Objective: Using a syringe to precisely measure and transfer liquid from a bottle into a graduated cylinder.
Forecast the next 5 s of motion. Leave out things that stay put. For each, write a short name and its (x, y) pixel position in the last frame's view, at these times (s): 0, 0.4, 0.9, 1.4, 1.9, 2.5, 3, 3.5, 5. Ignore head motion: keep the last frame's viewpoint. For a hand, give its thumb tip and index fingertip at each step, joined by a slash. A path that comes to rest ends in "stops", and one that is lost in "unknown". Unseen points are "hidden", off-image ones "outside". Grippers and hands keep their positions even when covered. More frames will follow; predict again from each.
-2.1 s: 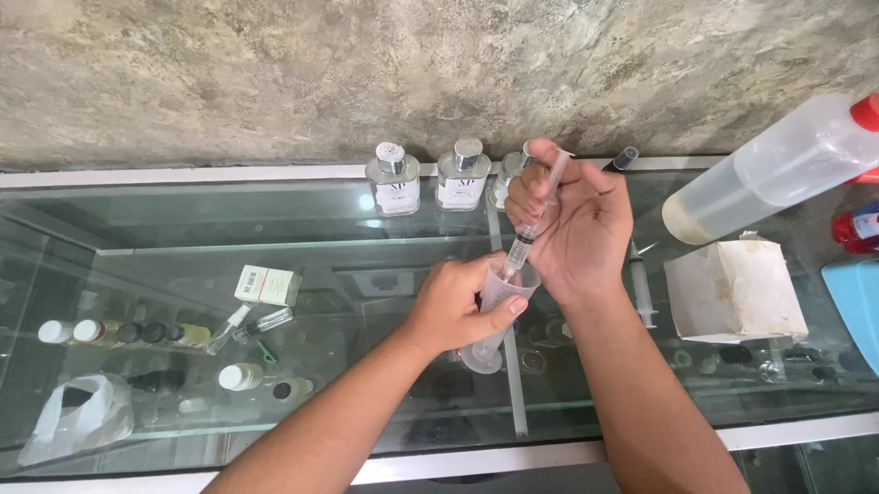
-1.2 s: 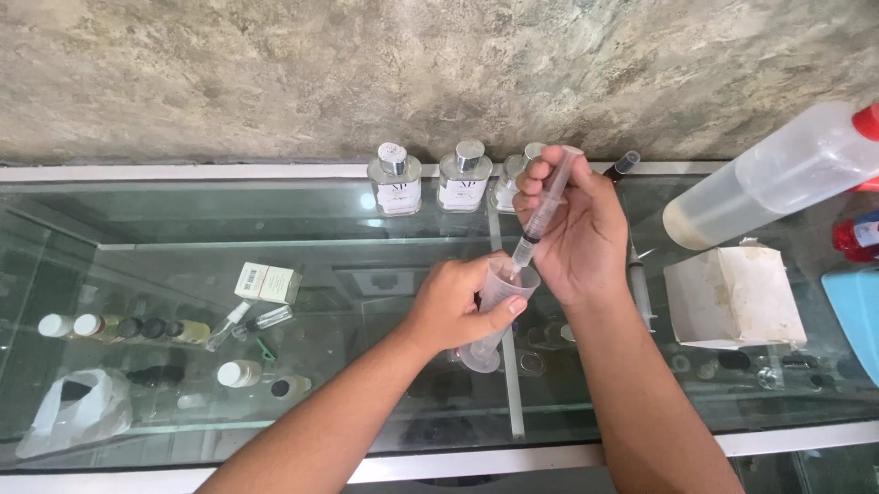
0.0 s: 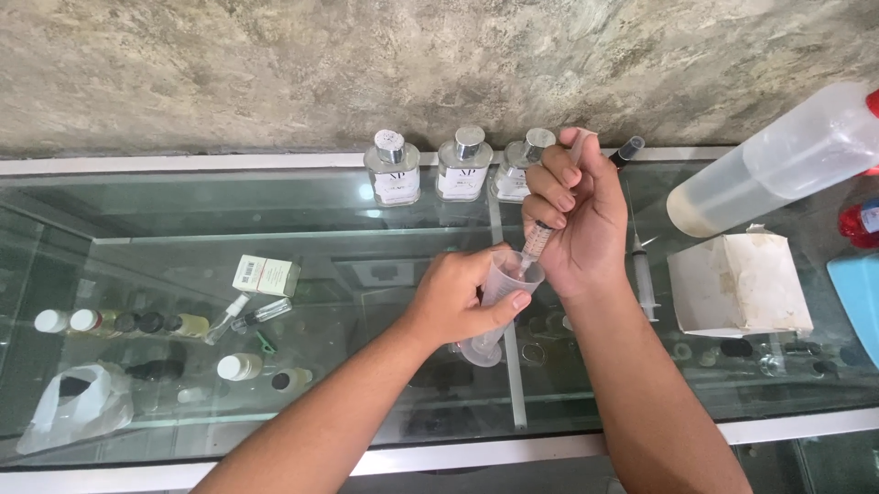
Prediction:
clear plastic syringe: (554, 203) (558, 202) (563, 200) (564, 196) (563, 204) (567, 204) (581, 201) (577, 195) (592, 218)
right hand: (593, 145)/(568, 139) (603, 139)/(575, 134) (613, 137)/(587, 130) (616, 134)/(584, 126) (603, 134)/(582, 139) (618, 132)/(593, 140) (643, 126)/(610, 136) (646, 123)/(604, 127) (625, 169)/(639, 147)

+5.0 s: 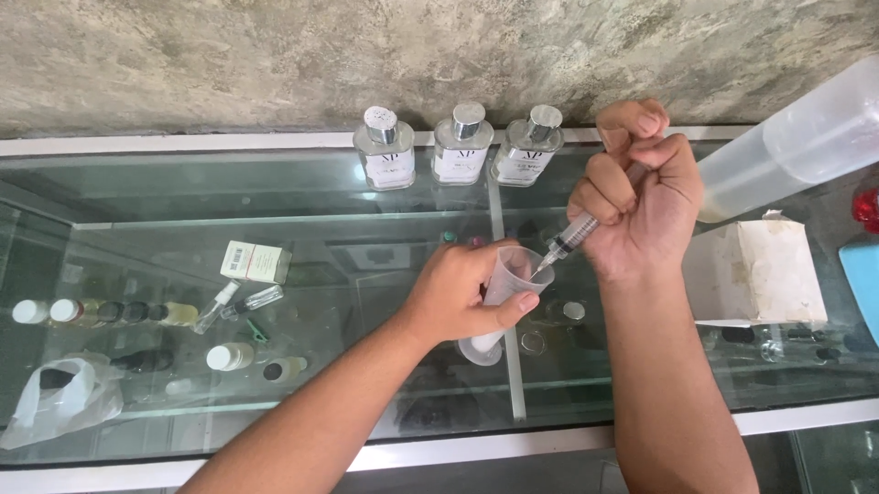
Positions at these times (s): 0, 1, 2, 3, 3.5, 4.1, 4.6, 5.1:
clear plastic syringe: (600, 210) (530, 191) (555, 187) (560, 190) (569, 176) (556, 187) (576, 186) (584, 186)
left hand: (533, 299)/(518, 282) (527, 302)/(513, 284) (528, 297)/(511, 288) (527, 311)/(513, 287) (527, 282)/(510, 270) (521, 284)/(506, 274) stops
right hand: (639, 156)/(656, 132) (555, 143)/(523, 124) (596, 125)/(568, 105) (617, 122)/(580, 99) (628, 121)/(594, 98) (608, 117)/(572, 126) (633, 117)/(594, 130) (647, 118)/(615, 121)

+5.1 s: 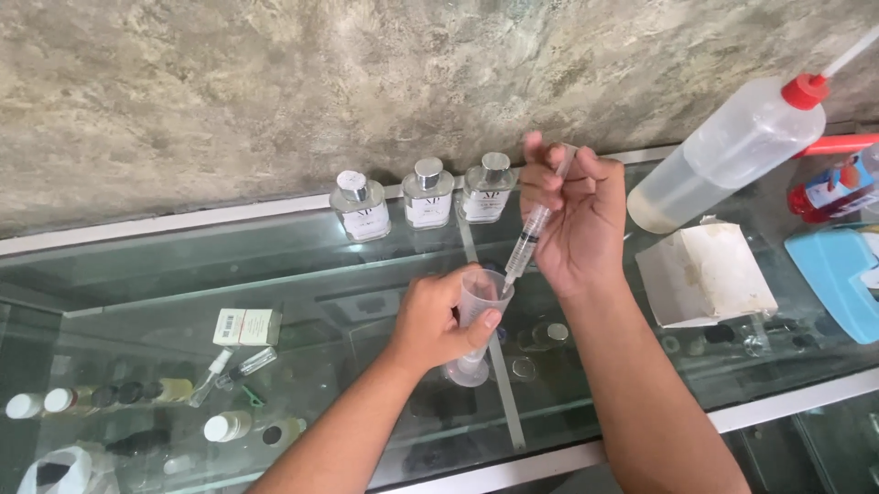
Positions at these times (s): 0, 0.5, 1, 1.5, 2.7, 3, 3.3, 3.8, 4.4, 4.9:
clear plastic syringe: (540, 214) (544, 214) (541, 224) (554, 210) (558, 232) (536, 233) (491, 227) (486, 226) (494, 224) (496, 222)
translucent plastic graduated cylinder: (475, 327) (481, 328) (488, 341) (485, 337) (485, 335) (482, 334) (478, 328) stops
left hand: (500, 314)/(489, 307) (507, 317)/(489, 312) (518, 332)/(495, 322) (514, 327)/(494, 320) (513, 329)/(496, 320) (508, 317)/(490, 312) (502, 313)/(480, 307) (492, 304)/(477, 305) (495, 304)/(479, 305) (499, 314)/(481, 308)
right hand: (581, 152)/(555, 158) (591, 143)/(570, 157) (591, 148)/(566, 167) (609, 139)/(573, 153) (590, 183)/(592, 163) (578, 190)/(551, 157) (503, 187)/(473, 162) (495, 176)/(467, 185) (509, 168)/(477, 176) (526, 161)/(485, 158)

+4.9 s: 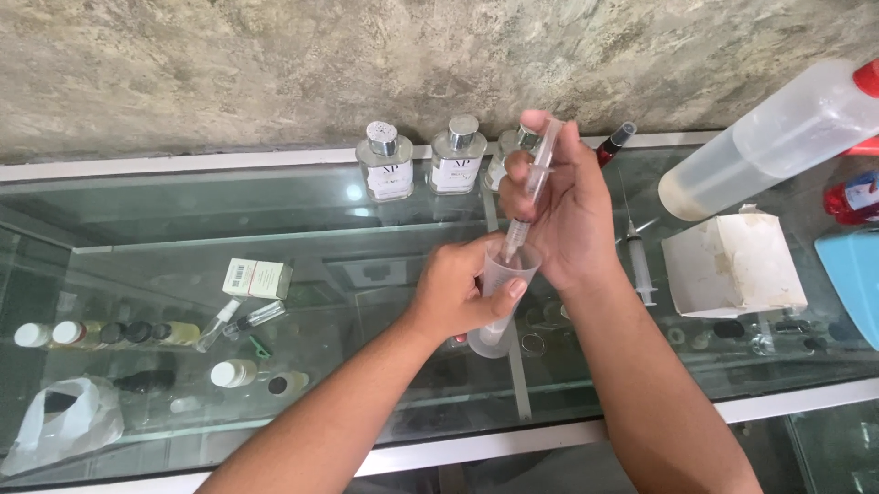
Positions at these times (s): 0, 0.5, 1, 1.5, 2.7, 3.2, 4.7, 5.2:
clear plastic syringe: (532, 191) (544, 197) (547, 189) (545, 190) (543, 193) (550, 192) (556, 192) (558, 191)
right hand: (574, 127)/(527, 121) (592, 135)/(547, 124) (579, 134)/(554, 117) (582, 133)/(544, 120) (575, 126)/(543, 126) (592, 127)/(559, 121) (597, 125)/(569, 125) (603, 125)/(572, 124)

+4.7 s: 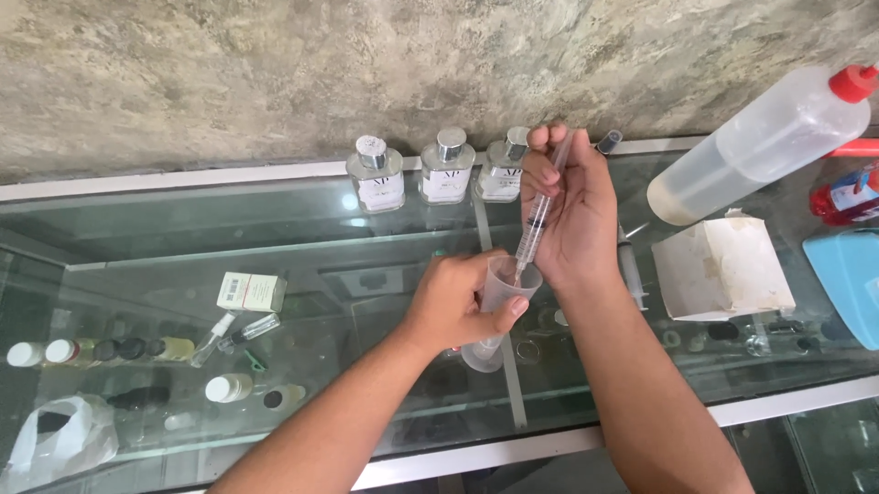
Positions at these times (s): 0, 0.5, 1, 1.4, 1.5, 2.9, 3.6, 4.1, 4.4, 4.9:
clear plastic syringe: (544, 200) (546, 200) (548, 201) (553, 199) (554, 199) (577, 187) (578, 197) (578, 195) (573, 195) (568, 199)
left hand: (527, 302)/(501, 299) (525, 302)/(502, 297) (525, 303)/(504, 297) (526, 301)/(503, 297) (526, 301)/(503, 296) (526, 292)/(519, 284) (529, 298)/(512, 296) (530, 299)/(514, 292) (530, 299)/(510, 293) (530, 297)/(502, 297)
right hand: (582, 135)/(555, 135) (588, 135)/(558, 134) (595, 133)/(562, 134) (603, 130)/(567, 127) (605, 129)/(569, 126) (646, 116)/(600, 115) (641, 139)/(600, 171) (633, 132)/(603, 164) (625, 126)/(595, 160) (616, 131)/(595, 158)

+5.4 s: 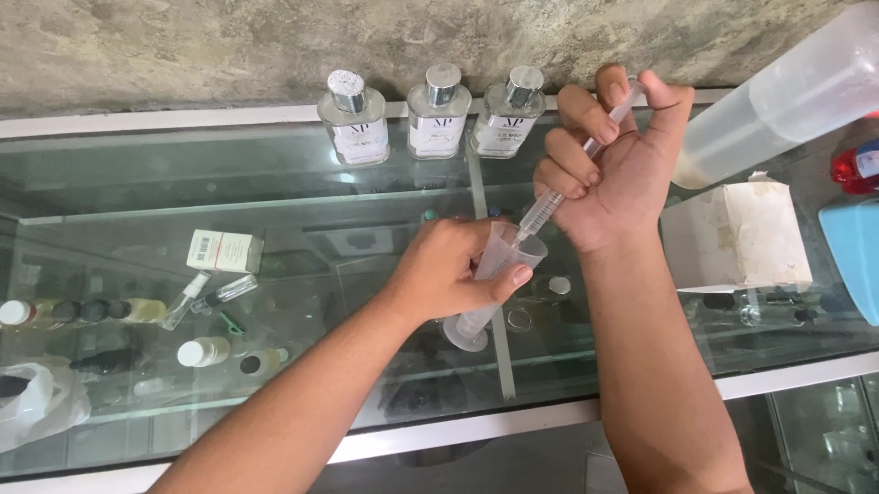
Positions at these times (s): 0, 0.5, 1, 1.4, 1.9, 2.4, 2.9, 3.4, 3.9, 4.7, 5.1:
clear plastic syringe: (578, 162) (577, 170) (575, 171) (572, 173) (571, 175) (568, 175) (503, 159) (492, 165) (507, 155) (547, 149) (525, 156)
translucent plastic graduated cylinder: (489, 284) (491, 285) (491, 285) (491, 285) (490, 285) (491, 285) (478, 269) (481, 269) (488, 271) stops
left hand: (526, 270)/(506, 263) (527, 270)/(505, 265) (528, 269)/(504, 264) (529, 270)/(497, 266) (527, 267)/(497, 265) (527, 267)/(491, 265) (498, 249)/(501, 229) (499, 240)/(478, 246) (508, 247)/(484, 249) (513, 254)/(495, 248) (514, 259)/(499, 249)
right hand: (640, 80)/(622, 109) (636, 84)/(626, 108) (627, 96)/(629, 101) (619, 98)/(633, 94) (608, 116)/(636, 89) (609, 120)/(623, 89) (526, 98)/(501, 74) (505, 104)/(470, 112) (523, 91)/(487, 106) (587, 84)/(562, 74) (551, 86)/(530, 84)

